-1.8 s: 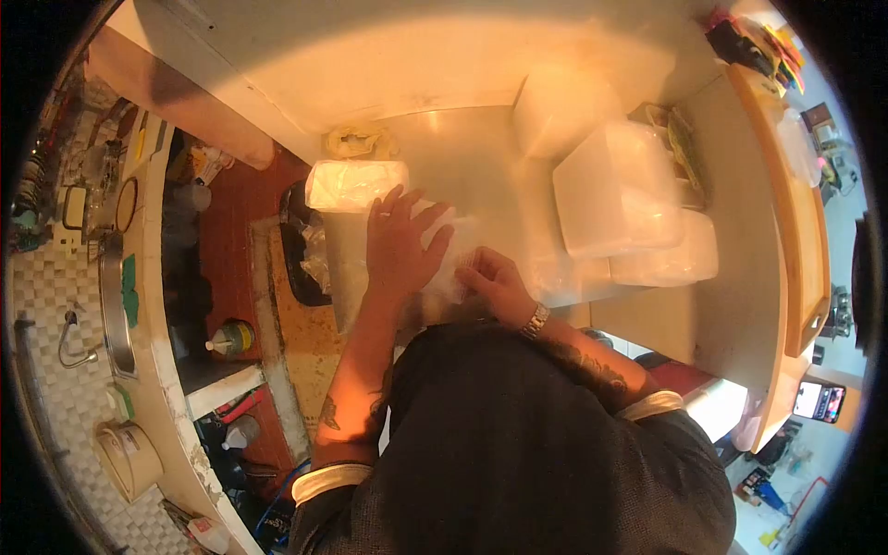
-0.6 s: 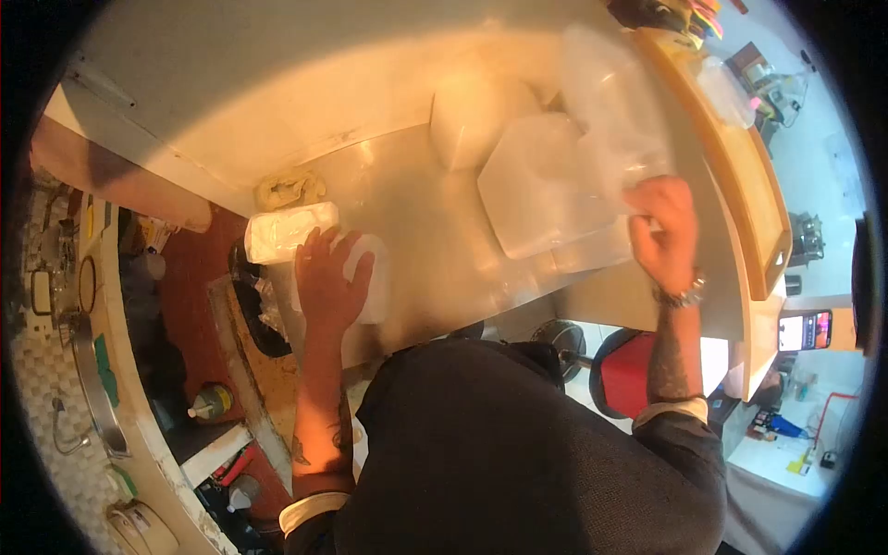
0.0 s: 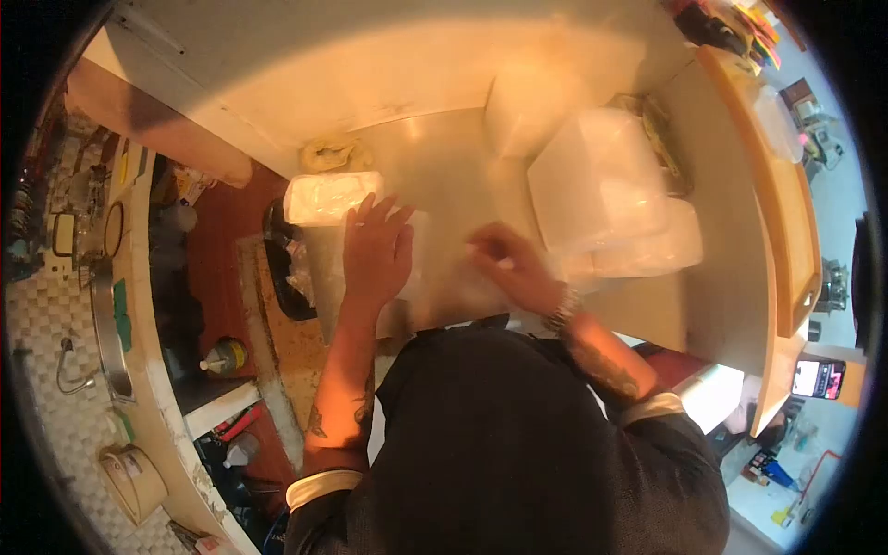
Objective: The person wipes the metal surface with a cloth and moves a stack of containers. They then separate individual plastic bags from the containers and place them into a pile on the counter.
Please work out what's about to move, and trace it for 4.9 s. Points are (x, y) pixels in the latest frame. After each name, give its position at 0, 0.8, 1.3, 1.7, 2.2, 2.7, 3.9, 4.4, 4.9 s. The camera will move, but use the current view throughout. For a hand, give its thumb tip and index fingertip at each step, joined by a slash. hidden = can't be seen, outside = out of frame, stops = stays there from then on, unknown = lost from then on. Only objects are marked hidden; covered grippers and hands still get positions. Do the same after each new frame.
clear plastic lid: hidden hidden hidden hidden (438, 252) (523, 186) hidden hidden hidden
left hand: (408, 230)/(409, 208) (414, 231)/(408, 214) (410, 229)/(404, 213) (410, 231)/(404, 212) (392, 229)/(387, 209) (388, 228)/(381, 210) (404, 231)/(401, 210) (393, 228)/(389, 211) (402, 230)/(396, 212)
right hand: (474, 259)/(473, 244) (424, 257)/(425, 266) (434, 257)/(437, 263) (420, 260)/(427, 264) (447, 255)/(452, 261) (630, 231)/(625, 217) (416, 258)/(417, 261) (426, 256)/(428, 258) (409, 266)/(413, 263)

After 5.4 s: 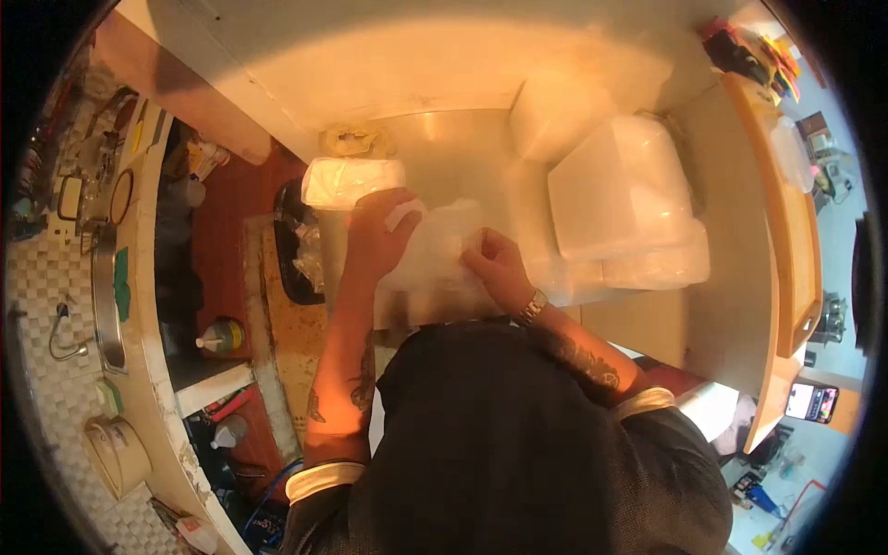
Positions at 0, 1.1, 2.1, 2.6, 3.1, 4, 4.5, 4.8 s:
stack of clear plastic lids: (405, 250) (423, 248) (416, 250) (422, 250) (407, 248) (427, 245) (441, 247) (443, 246)
clear plastic lid: (451, 241) (658, 180) hidden hidden hidden hidden hidden hidden
clear plastic lid: hidden hidden hidden hidden (443, 242) (662, 165) hidden hidden
left hand: (416, 217)/(411, 197) (428, 220)/(426, 200) (423, 231)/(405, 199) (432, 232)/(415, 200) (420, 227)/(405, 197) (430, 227)/(418, 196) (433, 229)/(424, 201) (451, 240)/(435, 205)
right hand: (461, 251)/(460, 248) (680, 252)/(680, 226) (436, 268)/(433, 264) (432, 265)/(439, 269) (457, 254)/(462, 260) (693, 245)/(690, 231) (446, 265)/(451, 249) (460, 265)/(453, 257)

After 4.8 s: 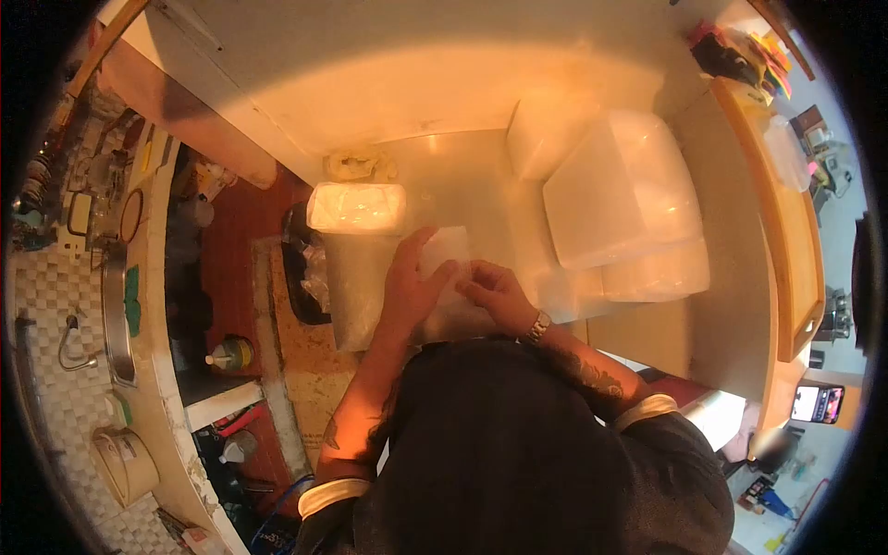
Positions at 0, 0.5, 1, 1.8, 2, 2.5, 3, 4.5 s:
stack of clear plastic lids: (441, 268) (454, 265) (449, 265) (450, 263) (449, 264) (414, 264) (432, 268) (455, 268)
clear plastic lid: hidden hidden hidden hidden hidden (503, 262) (655, 169) (655, 169)
left hand: (449, 262)/(433, 229) (461, 258)/(451, 225) (448, 256)/(434, 225) (458, 260)/(436, 225) (458, 261)/(436, 225) (415, 251)/(394, 226) (431, 262)/(408, 231) (449, 262)/(432, 240)
right hand: (458, 286)/(452, 278) (472, 279)/(460, 271) (472, 281)/(465, 272) (471, 280)/(463, 272) (472, 281)/(464, 272) (544, 311)/(539, 299) (690, 243)/(687, 226) (471, 286)/(459, 289)

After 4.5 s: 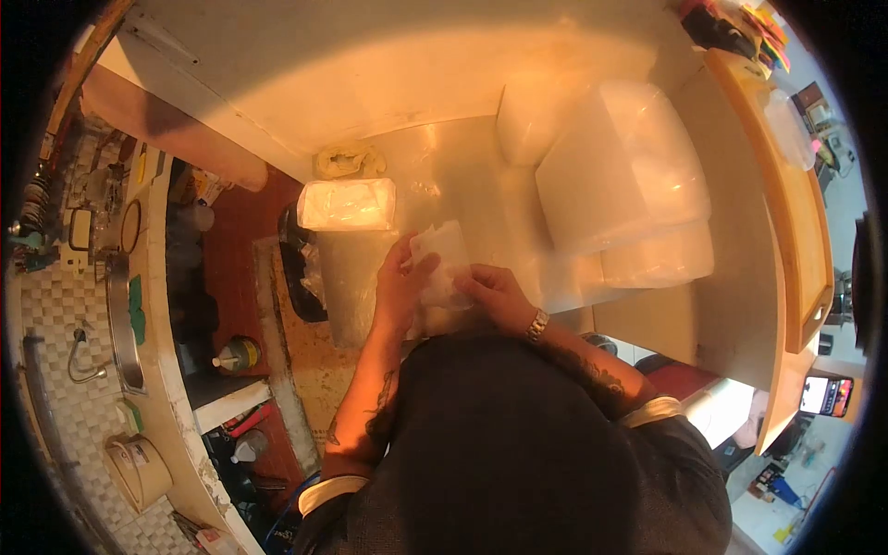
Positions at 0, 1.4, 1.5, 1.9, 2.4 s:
stack of clear plastic lids: (441, 261) (435, 268) (436, 268) (447, 271) (615, 176)
left hand: (434, 255)/(418, 234) (408, 267)/(408, 241) (410, 267)/(409, 241) (432, 266)/(424, 243) (578, 327)/(565, 227)
right hand: (458, 279)/(447, 282) (459, 279)/(447, 281) (461, 280)/(448, 281) (460, 298)/(457, 294) (685, 275)/(686, 264)

